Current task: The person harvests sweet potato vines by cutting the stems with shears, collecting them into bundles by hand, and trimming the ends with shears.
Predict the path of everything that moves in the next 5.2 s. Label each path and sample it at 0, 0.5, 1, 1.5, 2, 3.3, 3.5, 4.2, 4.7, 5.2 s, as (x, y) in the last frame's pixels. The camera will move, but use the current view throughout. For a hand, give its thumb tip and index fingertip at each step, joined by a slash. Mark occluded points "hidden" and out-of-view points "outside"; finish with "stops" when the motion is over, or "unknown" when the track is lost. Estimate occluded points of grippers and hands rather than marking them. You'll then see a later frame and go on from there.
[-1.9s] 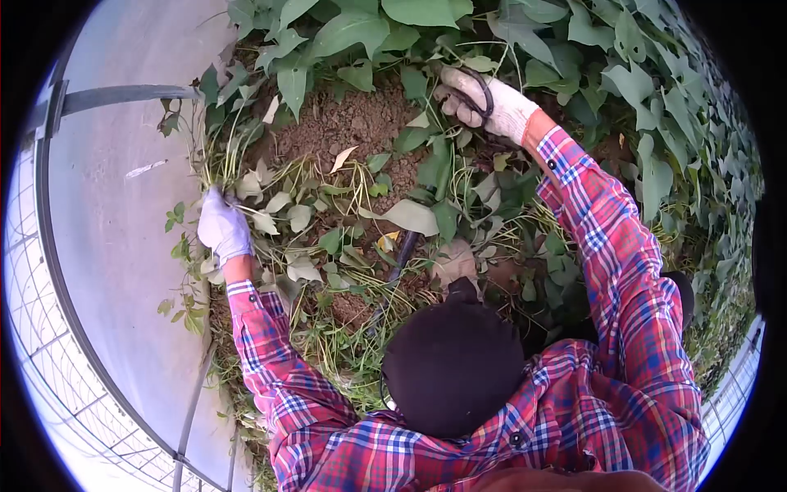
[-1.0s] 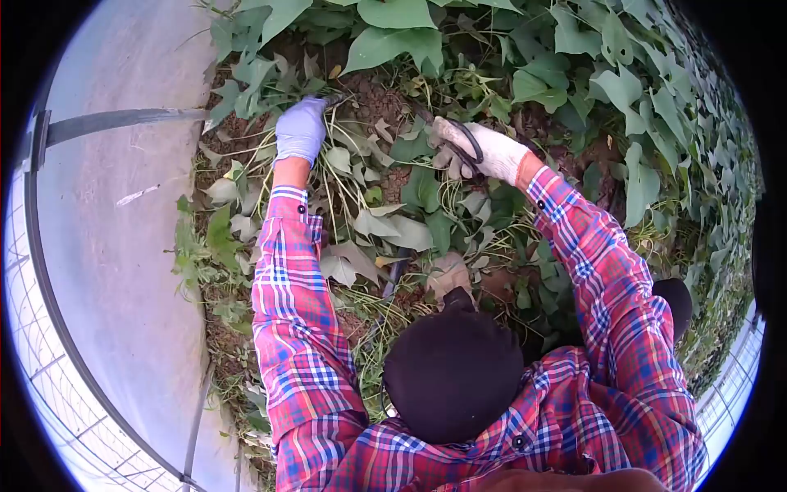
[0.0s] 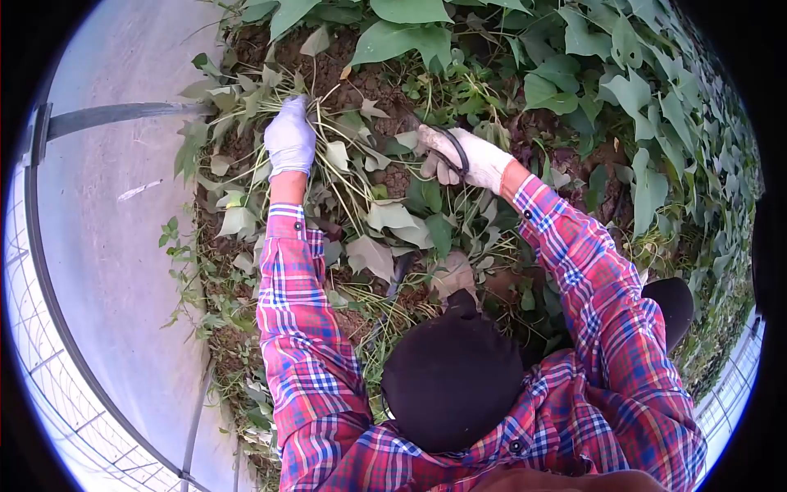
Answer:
black metal shears: (434, 141) (429, 139) (424, 142) (461, 140) (519, 132) (479, 172) (486, 166) (463, 191) (446, 208) (446, 208)
bundle of cut sweet potato vines: (301, 145) (297, 148) (319, 122) (339, 118) (248, 219) (344, 188) (344, 186) (343, 181) (331, 193) (331, 193)
small-leaved green weed clump: (461, 92) (461, 92) (461, 92) (461, 92) (461, 92) (461, 92) (461, 92) (461, 92) (443, 97) (471, 72)
left hand: (304, 109)/(304, 96) (314, 127)/(306, 108) (383, 81)/(385, 71) (363, 76)/(368, 74) (223, 214)/(215, 205) (402, 149)/(391, 141) (397, 145)/(389, 144) (388, 147)/(384, 136) (368, 171)/(360, 162) (372, 160)/(368, 154)
right hand: (424, 125)/(417, 153) (407, 133)/(428, 150) (398, 129)/(413, 141) (434, 123)/(440, 143) (499, 131)/(499, 139) (464, 170)/(457, 171) (469, 156)/(461, 166) (442, 124)/(425, 140) (424, 157)/(423, 149) (444, 114)/(448, 114)

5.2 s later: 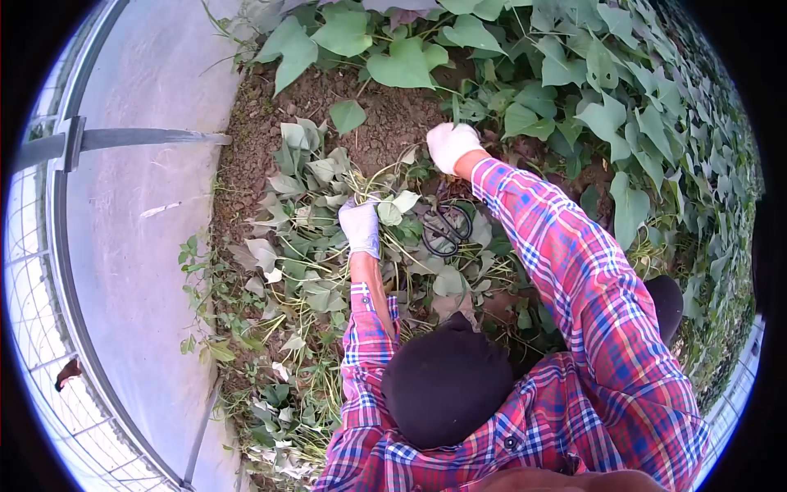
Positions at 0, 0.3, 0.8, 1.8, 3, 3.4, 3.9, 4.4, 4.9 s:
bundle of cut sweet potato vines: (338, 221) (329, 213) (335, 216) (341, 219) (676, 309) (670, 406) (652, 413) (633, 391) (656, 392)
small-leaved green weed clump: (461, 108) (454, 111) (508, 243) (558, 284) hidden hidden hidden hidden hidden
left hand: (376, 192)/(372, 186) (373, 189)/(371, 188) (376, 193)/(374, 194) (377, 205)/(374, 201) (685, 288)/(685, 256) (696, 383)/(706, 354) (683, 396)/(695, 365) (690, 344)/(685, 332) (688, 392)/(686, 380)
right hand: (440, 147)/(444, 147) (441, 146)/(446, 146) (537, 288)/(535, 278) (592, 231)/(587, 212) (708, 288)/(701, 254) (715, 393)/(710, 373) (701, 406)/(724, 354) (636, 417)/(677, 350) (655, 392)/(678, 354)

